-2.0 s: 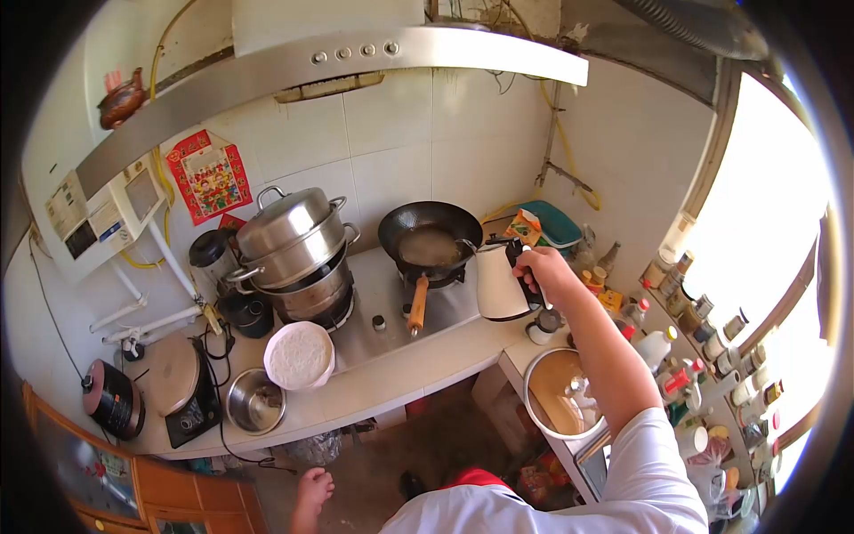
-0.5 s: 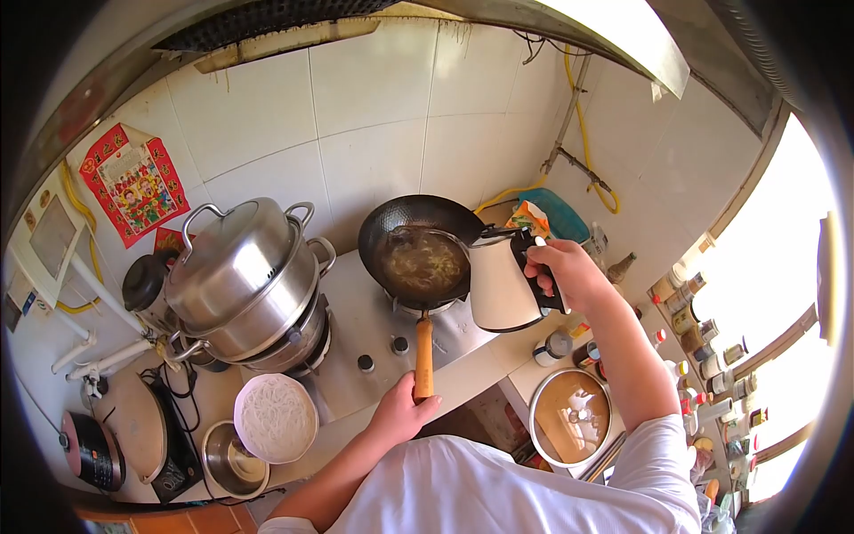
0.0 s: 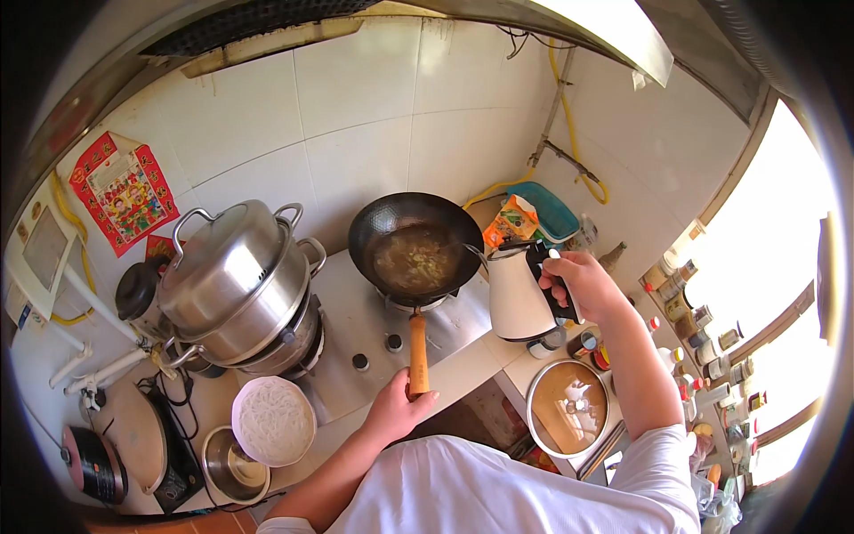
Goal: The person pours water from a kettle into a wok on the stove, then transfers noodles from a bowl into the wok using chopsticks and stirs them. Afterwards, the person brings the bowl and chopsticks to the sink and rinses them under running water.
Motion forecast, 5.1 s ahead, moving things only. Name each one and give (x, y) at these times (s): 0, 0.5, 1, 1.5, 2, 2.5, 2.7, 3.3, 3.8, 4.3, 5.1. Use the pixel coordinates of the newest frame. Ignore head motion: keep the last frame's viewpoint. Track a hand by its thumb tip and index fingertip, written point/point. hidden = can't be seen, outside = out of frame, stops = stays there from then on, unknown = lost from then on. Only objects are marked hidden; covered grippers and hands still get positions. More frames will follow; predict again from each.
white gooseneck kettle: (522, 291) (520, 318) (498, 316) (474, 284) (451, 253) (435, 254) (445, 270) (513, 308) (519, 270) (493, 251) (524, 280)
left hand: (435, 390)/(420, 376) (428, 398)/(410, 373) (381, 404)/(378, 392) (356, 423)/(360, 418) (352, 428)/(355, 423) (348, 433)/(351, 427) (351, 432)/(353, 427) (364, 429)/(364, 422) (366, 432)/(363, 424) (359, 438)/(356, 429) (367, 435)/(363, 426)
right hand: (548, 259)/(548, 273) (547, 286)/(548, 302) (526, 283)/(525, 299) (499, 243)/(497, 259) (471, 205)/(469, 224) (453, 210)/(453, 227) (465, 226)/(465, 244) (537, 269)/(536, 284) (540, 232)/(538, 246) (513, 208)/(512, 224) (547, 235)/(545, 251)

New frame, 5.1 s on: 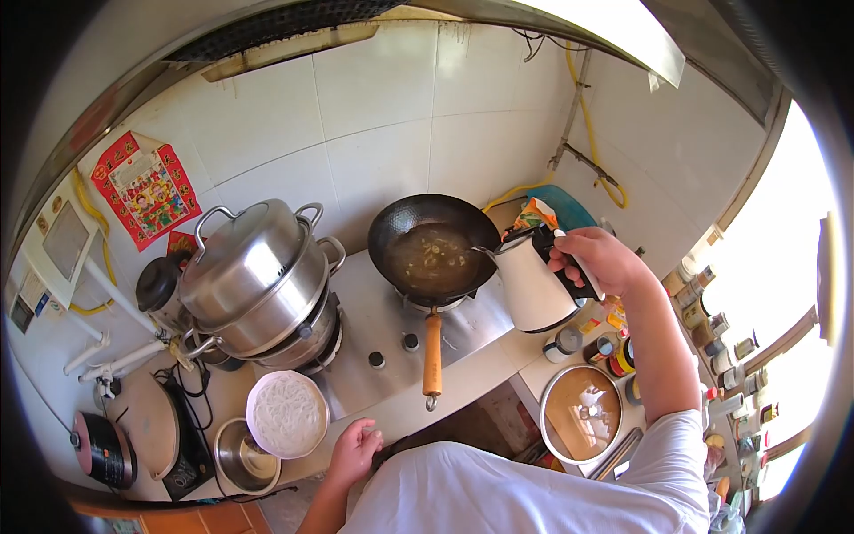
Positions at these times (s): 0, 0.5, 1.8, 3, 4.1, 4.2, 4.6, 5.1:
white gooseneck kettle: (536, 282) (547, 280) (495, 286) (556, 275) (551, 245) (551, 248) (544, 263) (533, 269)
right hand: (559, 237)/(557, 254) (571, 237)/(569, 254) (518, 239)/(515, 256) (570, 230)/(572, 244) (556, 198)/(561, 214) (555, 201)/(561, 216) (547, 211)/(554, 227) (530, 216)/(541, 234)

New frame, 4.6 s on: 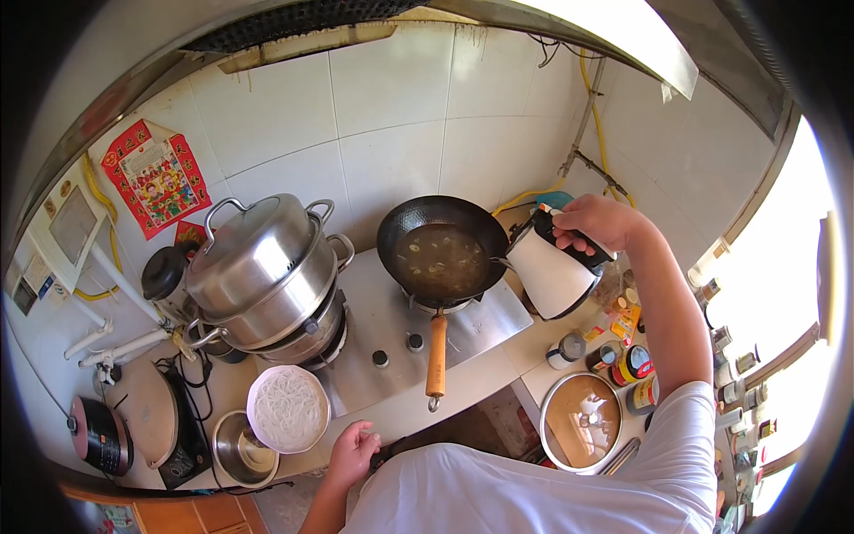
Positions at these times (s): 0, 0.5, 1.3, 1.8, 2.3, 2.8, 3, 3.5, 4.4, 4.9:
white gooseneck kettle: (552, 268) (542, 274) (546, 269) (553, 266) (553, 267) (547, 306) (545, 351) (527, 418) (143, 442) (130, 417)
left hand: (376, 434)/(372, 424) (374, 436)/(371, 426) (373, 434)/(369, 425) (372, 434)/(369, 425) (378, 437)/(373, 428) (412, 415)/(406, 408) (421, 353)/(414, 341) (429, 338)/(427, 330) outside outside
right hand: (557, 217)/(563, 233) (540, 222)/(551, 239) (543, 219)/(553, 235) (545, 214)/(560, 232) (548, 216)/(562, 234) (589, 266)/(585, 297) (591, 330)/(583, 355) (566, 418)/(557, 430) (151, 456)/(155, 464) (124, 422)/(135, 419)

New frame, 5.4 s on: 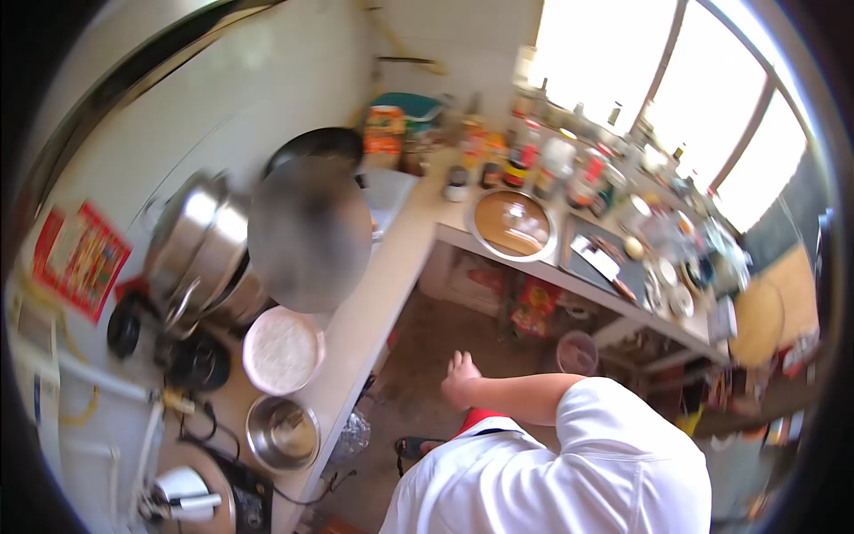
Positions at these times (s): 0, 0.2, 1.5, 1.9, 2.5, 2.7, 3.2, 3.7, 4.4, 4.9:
black wok with wooden handle: (320, 150) (320, 150) (320, 150) (320, 150) (316, 164) stops
pink bowl: (283, 351) (283, 351) (283, 351) (283, 351) (283, 351) (283, 351) (283, 351) (283, 351) (286, 354) (308, 332)
wooden chopsticks: (566, 240) (566, 240) (571, 222) (449, 240) (370, 349) (340, 359) (348, 299) (344, 260) (311, 292) (327, 283)
white noodles: (283, 351) (283, 351) (283, 351) (283, 351) (283, 351) (283, 351) (283, 351) (283, 351) (285, 358) (306, 337)
left hand: (377, 509)/(376, 508) (374, 477)/(371, 473) (453, 324)/(442, 322) (450, 216)/(461, 218) (347, 337)/(362, 336) (321, 350)/(335, 351) (317, 294)/(333, 288) (326, 326)/(344, 314) (307, 378)/(291, 372) (321, 363)/(309, 349)
right hand: (441, 404)/(445, 396) (530, 365)/(533, 361) (567, 234)/(567, 238) (501, 220)/(491, 226) (370, 211)/(369, 209) (391, 196)/(387, 195) (419, 195)/(400, 185) (334, 219)/(333, 244) (296, 277)/(297, 283) (308, 270)/(311, 277)

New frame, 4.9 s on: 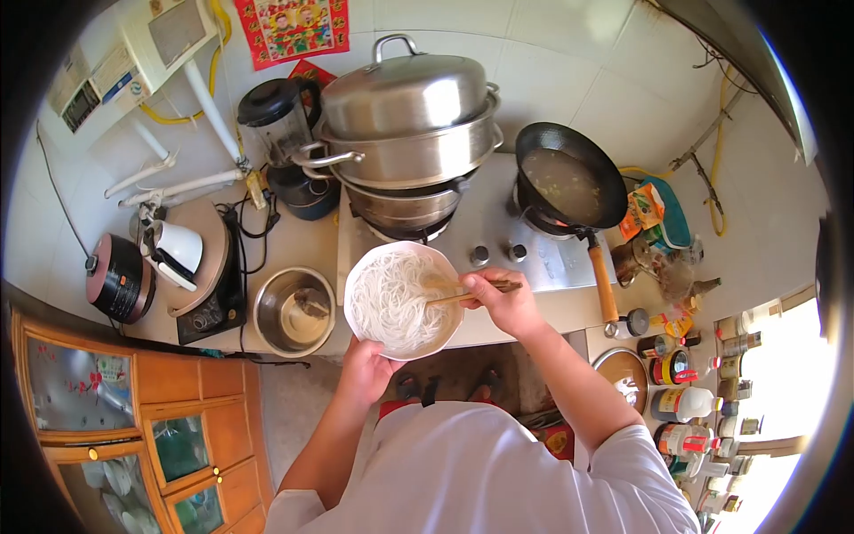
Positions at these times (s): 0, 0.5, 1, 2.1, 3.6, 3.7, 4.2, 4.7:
pink bowl: (404, 300) (513, 267) (541, 219) (546, 198) (548, 206) (548, 204) (551, 201) (553, 196)
wooden chopsticks: (467, 290) (590, 255) (604, 198) (632, 110) (633, 182) (658, 178) (678, 211) (630, 192)
white noodles: (398, 302) (512, 270) (541, 219) (567, 170) (550, 205) (552, 204) (553, 201) (550, 193)
left hand: (381, 341)/(389, 310) (506, 307)/(500, 277) (543, 248)/(536, 233) (544, 219)/(543, 209) (546, 226)/(545, 217) (548, 225)/(547, 215) (552, 220)/(549, 212) (559, 217)/(550, 206)
right hand: (468, 274)/(462, 276) (609, 222)/(593, 244) (637, 179)/(628, 190) (679, 119)/(669, 122) (655, 162)/(648, 171) (671, 161)/(663, 169) (685, 202)/(677, 196) (658, 179)/(642, 188)

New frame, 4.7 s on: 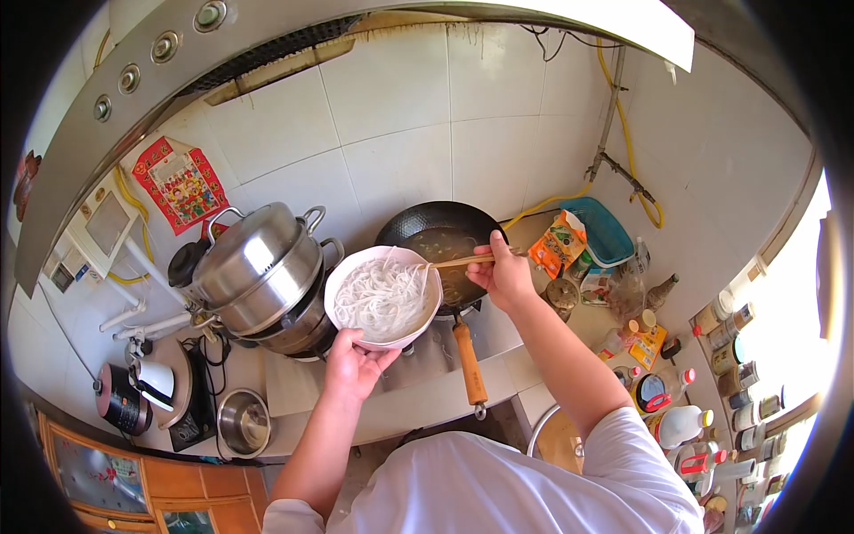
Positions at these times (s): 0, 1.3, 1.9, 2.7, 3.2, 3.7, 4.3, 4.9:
pink bowl: (383, 298) (383, 297) (389, 290) (394, 278) (396, 281) (396, 281) (403, 273) (399, 271)
wooden chopsticks: (464, 260) (499, 224) (451, 264) (446, 212) (463, 155) (488, 198) (527, 232) (490, 265)
white noodles: (383, 295) (383, 296) (384, 291) (400, 258) (414, 239) (413, 260) (408, 269) (406, 268)
left hand: (360, 327)/(373, 312) (360, 325)/(373, 311) (367, 317)/(379, 303) (373, 302)/(384, 292) (374, 307)/(385, 297) (373, 307)/(385, 296) (376, 296)/(389, 289) (375, 291)/(384, 284)
right hand: (496, 229)/(480, 248) (505, 194)/(507, 207) (461, 229)/(452, 253) (493, 191)/(473, 201) (519, 143)/(499, 148) (532, 190)/(514, 194) (537, 207)/(536, 219) (495, 265)/(495, 259)

